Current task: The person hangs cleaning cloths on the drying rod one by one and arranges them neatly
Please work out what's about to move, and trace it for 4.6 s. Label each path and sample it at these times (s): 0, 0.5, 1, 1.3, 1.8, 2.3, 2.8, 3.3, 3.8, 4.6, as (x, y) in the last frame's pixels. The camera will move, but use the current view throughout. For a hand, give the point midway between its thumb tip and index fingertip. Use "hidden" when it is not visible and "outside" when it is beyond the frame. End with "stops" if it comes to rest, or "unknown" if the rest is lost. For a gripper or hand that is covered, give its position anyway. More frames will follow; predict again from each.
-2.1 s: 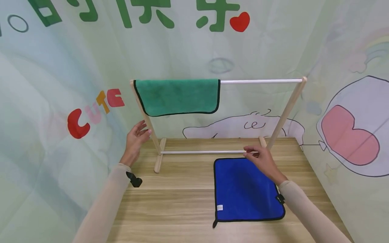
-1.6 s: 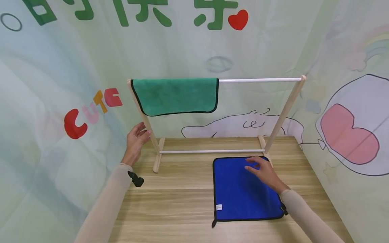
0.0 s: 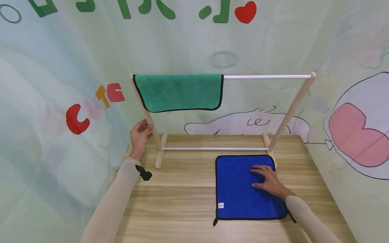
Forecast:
blue cloth with black trim: (249, 188) (249, 188) (249, 188) (249, 188) (248, 189) (248, 189) (248, 189) (245, 188) (245, 185) (251, 177)
right hand: (243, 177) (245, 180) (244, 179) (244, 179) (245, 182) (245, 183) (246, 181) (246, 177) (246, 173) (249, 164)

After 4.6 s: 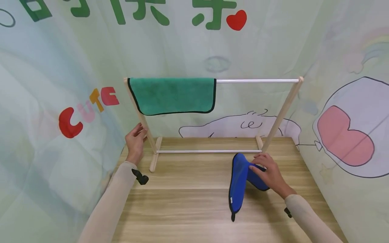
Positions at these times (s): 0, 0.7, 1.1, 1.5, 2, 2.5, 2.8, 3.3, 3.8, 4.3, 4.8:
blue cloth with black trim: (245, 178) (250, 169) (251, 162) (252, 157) (256, 148) (262, 139) (264, 132) (268, 118) (270, 97) (274, 74) (274, 63)
right hand: (242, 165) (248, 154) (250, 147) (251, 141) (256, 131) (264, 118) (267, 110) (269, 92) (269, 65) (276, 36) (273, 27)

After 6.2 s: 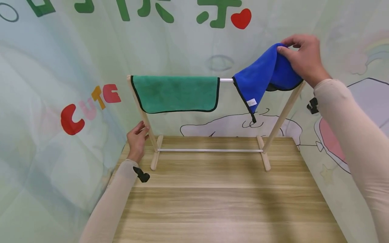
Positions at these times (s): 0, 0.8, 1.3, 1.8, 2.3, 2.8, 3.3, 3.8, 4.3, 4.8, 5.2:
blue cloth with black trim: (267, 75) (260, 85) (258, 88) stops
left hand: (140, 123) (140, 123) (140, 123) (141, 123) (141, 123) (140, 125) (150, 127) (167, 125) (187, 122) (205, 118) (218, 111)
right hand: (270, 46) (266, 63) (264, 69) (264, 71) stops

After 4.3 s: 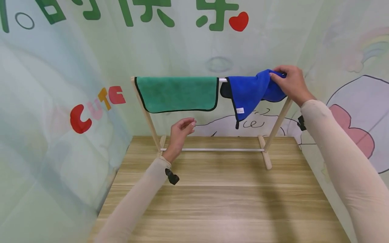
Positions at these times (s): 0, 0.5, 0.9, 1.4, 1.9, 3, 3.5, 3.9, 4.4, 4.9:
blue cloth with black trim: (255, 90) (255, 90) (255, 90) (255, 90) (255, 90) (258, 91) (258, 91) (260, 92) (261, 96) (259, 96)
left hand: (188, 121) (205, 117) (218, 111) (229, 105) (230, 104) (228, 104) (227, 103) (224, 100) (217, 93) (215, 92)
right hand: (262, 73) (262, 73) (262, 73) (262, 73) (264, 73) (281, 92) (278, 97) (281, 96) (292, 91) (289, 92)

